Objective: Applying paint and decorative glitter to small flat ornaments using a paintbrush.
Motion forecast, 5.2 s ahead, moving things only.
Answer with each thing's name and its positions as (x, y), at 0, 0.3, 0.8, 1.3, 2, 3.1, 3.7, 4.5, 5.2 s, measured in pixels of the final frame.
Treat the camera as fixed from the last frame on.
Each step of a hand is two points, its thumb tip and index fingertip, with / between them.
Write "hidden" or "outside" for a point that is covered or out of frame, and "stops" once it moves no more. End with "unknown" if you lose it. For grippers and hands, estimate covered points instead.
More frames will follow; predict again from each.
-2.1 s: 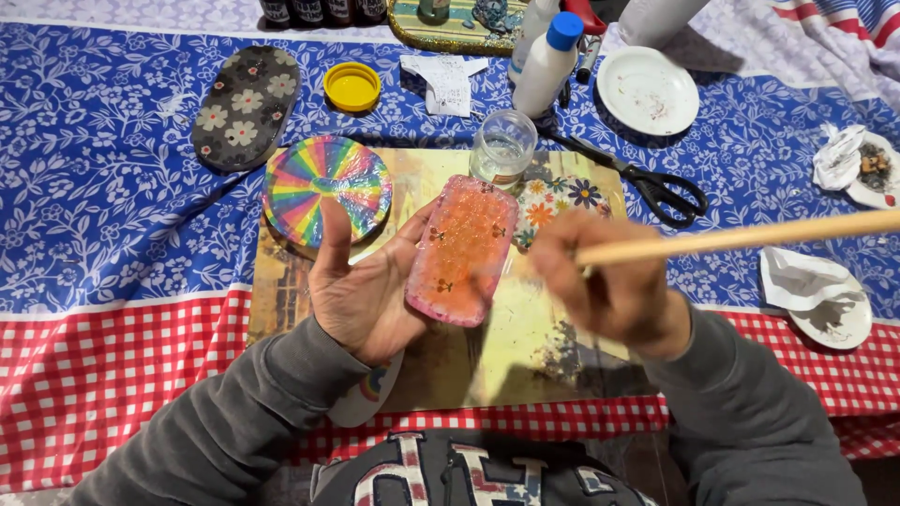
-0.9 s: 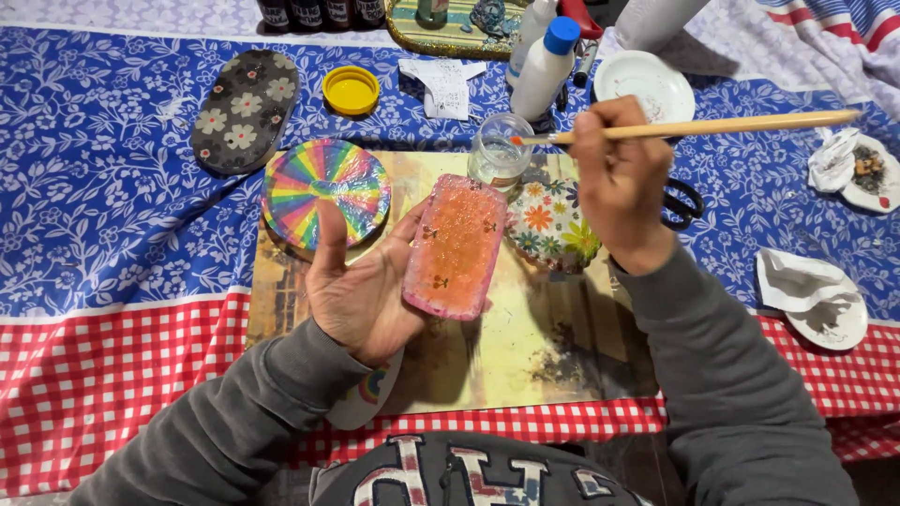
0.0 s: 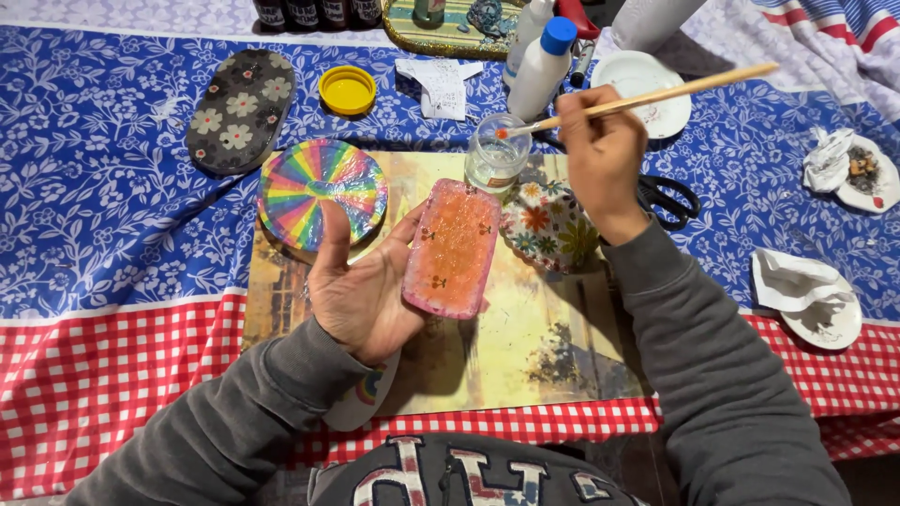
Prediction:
pink and orange rectangular ornament: (451, 249) (451, 250) (450, 249) (449, 249) (455, 252) (461, 257) (467, 264) (463, 263) (457, 256)
long wooden paintbrush: (633, 101) (620, 116) (606, 122) (613, 155) (678, 245) (636, 213) (674, 214) (636, 215) (684, 180)
left hand: (317, 203)/(456, 193) (319, 202)/(457, 194) (318, 200)/(455, 193) (316, 199)/(459, 193) (313, 201)/(460, 192) (321, 203)/(469, 201) (337, 210)/(474, 207) (323, 208)/(472, 211) (317, 203)/(464, 200)
right hand: (557, 101)/(560, 115) (599, 91)/(587, 111) (581, 106)/(580, 125) (556, 178)/(551, 194) (552, 212)/(556, 219) (524, 261)/(532, 274) (535, 216)/(535, 225) (528, 255)/(533, 266) (564, 195)/(565, 205)

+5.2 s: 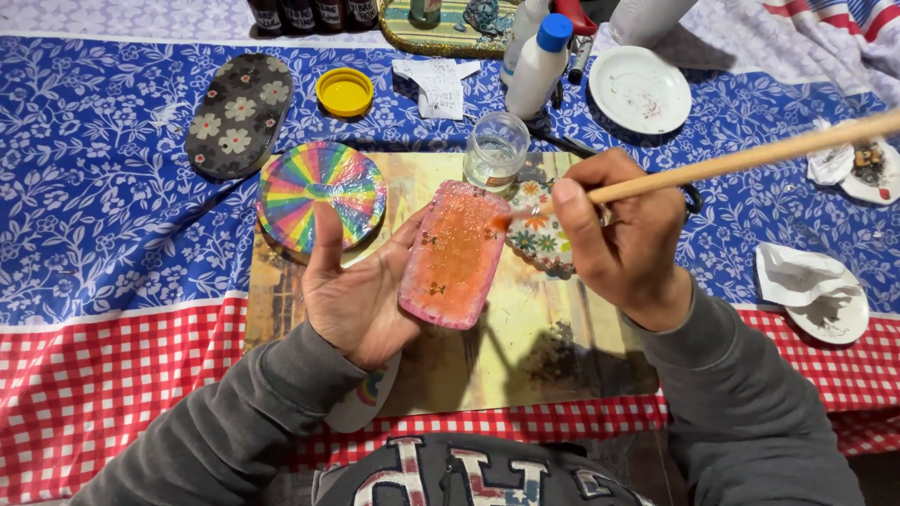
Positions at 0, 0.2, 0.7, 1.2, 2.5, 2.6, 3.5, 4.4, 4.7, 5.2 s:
pink and orange rectangular ornament: (454, 254) (451, 250) (441, 244) (436, 235) (472, 258) (473, 260) (487, 280) (500, 294) stops
long wooden paintbrush: (682, 174) (688, 243) (687, 169) (667, 336) (656, 328) (661, 292) (671, 219) (683, 127) (680, 120) (685, 114)
left hand: (312, 203)/(461, 199) (302, 200)/(455, 194) (284, 195)/(456, 187) (282, 197)/(443, 178) (332, 219)/(474, 200) (335, 222)/(475, 201) (354, 239)/(490, 224) (371, 252)/(505, 241) (376, 260)/(502, 245) (376, 258)/(505, 246)
right hand: (560, 192)/(562, 202) (560, 206)/(571, 215) (603, 164)/(598, 175) (545, 287)/(549, 288) (507, 302)/(513, 303) (518, 293)/(525, 292) (517, 228)/(533, 229) (563, 154)/(581, 170) (578, 148)/(581, 169) (569, 149)/(576, 170)

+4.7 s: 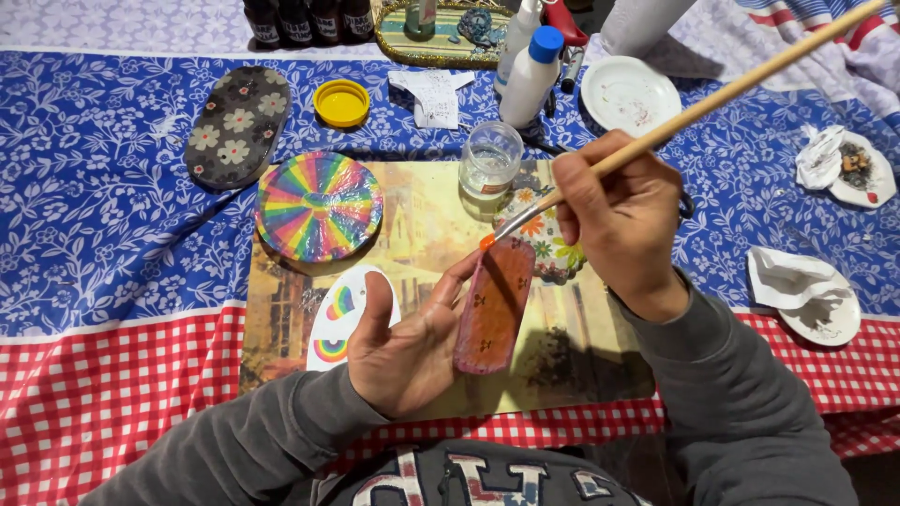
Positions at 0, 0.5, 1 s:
long wooden paintbrush: (668, 129) (673, 123) (640, 118)

